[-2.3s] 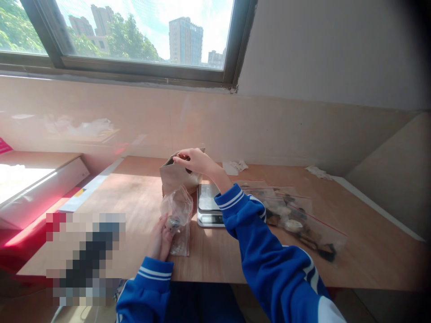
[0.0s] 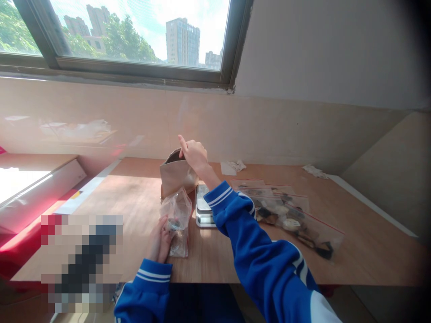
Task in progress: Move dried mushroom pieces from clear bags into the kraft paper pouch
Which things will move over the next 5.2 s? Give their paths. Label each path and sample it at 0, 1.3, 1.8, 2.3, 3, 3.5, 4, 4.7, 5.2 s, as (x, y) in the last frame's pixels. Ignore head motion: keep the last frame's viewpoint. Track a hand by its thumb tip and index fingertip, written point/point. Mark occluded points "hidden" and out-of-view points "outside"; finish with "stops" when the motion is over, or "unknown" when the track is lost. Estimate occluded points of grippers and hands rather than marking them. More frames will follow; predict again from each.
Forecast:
nearly empty clear zip bag: (176, 211) (176, 211) (184, 209) (185, 214) (191, 212) (186, 209) stops
small round dried mushroom piece: (174, 223) (172, 225) (179, 220) (180, 219) (190, 210) (193, 189) (182, 149) (180, 145) hidden
left hand: (169, 218)/(174, 214) (166, 218)/(174, 211) (176, 223)/(176, 207) (177, 221)/(177, 210) (183, 224)/(181, 214) (175, 219)/(174, 212) stops
right hand: (179, 138)/(181, 158) (183, 177)/(183, 188) (183, 230)/(172, 218) (187, 228)/(180, 219) (182, 222)/(179, 216) (196, 188)/(194, 182) (181, 149)/(177, 149) (175, 145)/(176, 142) (196, 155)/(193, 150)

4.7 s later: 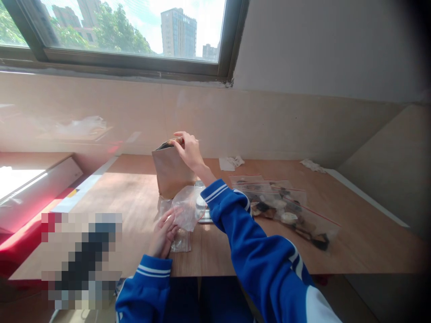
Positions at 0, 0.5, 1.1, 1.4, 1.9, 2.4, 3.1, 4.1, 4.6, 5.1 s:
nearly empty clear zip bag: (187, 207) (186, 206) (201, 205) (217, 215) (211, 239) (216, 224) (179, 219) (178, 227) (188, 228) (188, 228)
clear zip bag of dried mushrooms: (259, 202) (259, 202) (259, 202) (259, 202) (259, 202) (259, 202) (259, 202) (257, 201) (253, 232) (240, 234)
left hand: (176, 215)/(177, 208) (174, 214)/(174, 207) (180, 222)/(177, 213) (182, 217)/(186, 209) (193, 199)/(191, 197) (203, 220)/(203, 222) (168, 218)/(167, 213) (158, 225)/(148, 221) (160, 226)/(158, 216) (198, 223)/(196, 220)
right hand: (172, 141)/(173, 138) (193, 151)/(190, 145) (222, 193)/(216, 201) (243, 198)/(236, 207) (233, 209)/(226, 216) (248, 209)/(235, 207) (232, 214)/(230, 208) (255, 221)/(258, 208) (276, 214)/(274, 207) (261, 215)/(254, 212)

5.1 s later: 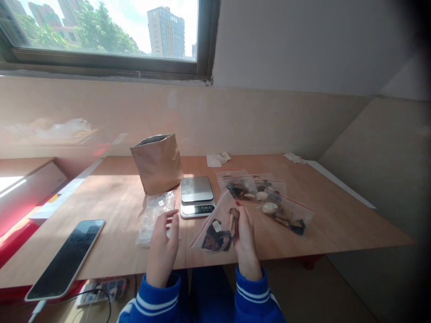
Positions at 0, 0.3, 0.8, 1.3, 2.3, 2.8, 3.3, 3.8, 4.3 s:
clear zip bag of dried mushrooms: (220, 226) (217, 236) (192, 229) (197, 213) (203, 208) (200, 194) (176, 192) (172, 199) (172, 201)
tan dried mushroom slices: hidden hidden hidden hidden (204, 199) (196, 191) (174, 188) hidden hidden
left hand: (177, 219)/(177, 216) (206, 233)/(203, 243) (189, 216)/(185, 230) (198, 204)/(200, 214) (179, 201)/(179, 218) (184, 196)/(199, 194) (163, 189)/(174, 192) (161, 197)/(167, 197) (163, 197)/(171, 196)
right hand: (239, 207)/(234, 205) (229, 207)/(223, 205) (191, 218)/(193, 230) (201, 211)/(194, 216) (230, 203)/(226, 218) (224, 194)/(216, 204) (197, 190)/(189, 191) (169, 196)/(167, 196) (169, 203)/(166, 205)

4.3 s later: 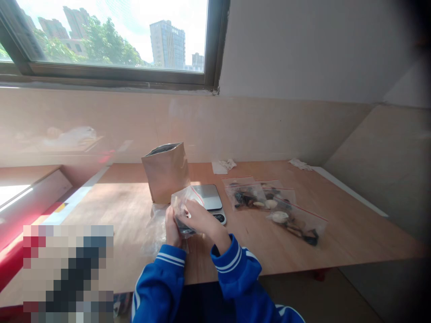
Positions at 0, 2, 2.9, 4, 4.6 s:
clear zip bag of dried mushrooms: (185, 211) (181, 211) (174, 209) stops
tan dried mushroom slices: hidden (186, 195) (180, 140) (161, 150) (169, 160)
left hand: (173, 206)/(180, 205) (171, 206)/(176, 208) (168, 206)/(172, 204) stops
right hand: (180, 212)/(177, 214) (185, 202)/(185, 193) (181, 143)/(187, 138) (162, 158)/(160, 148) (168, 161)/(166, 166)

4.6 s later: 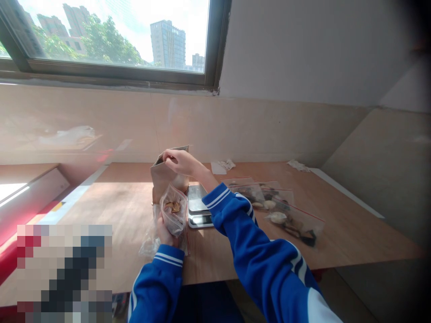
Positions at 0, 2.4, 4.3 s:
brown dried mushroom strips: (172, 206) (174, 204) (170, 161)
right hand: (168, 160)/(165, 165) (176, 204)/(171, 210) (173, 159)/(168, 161)

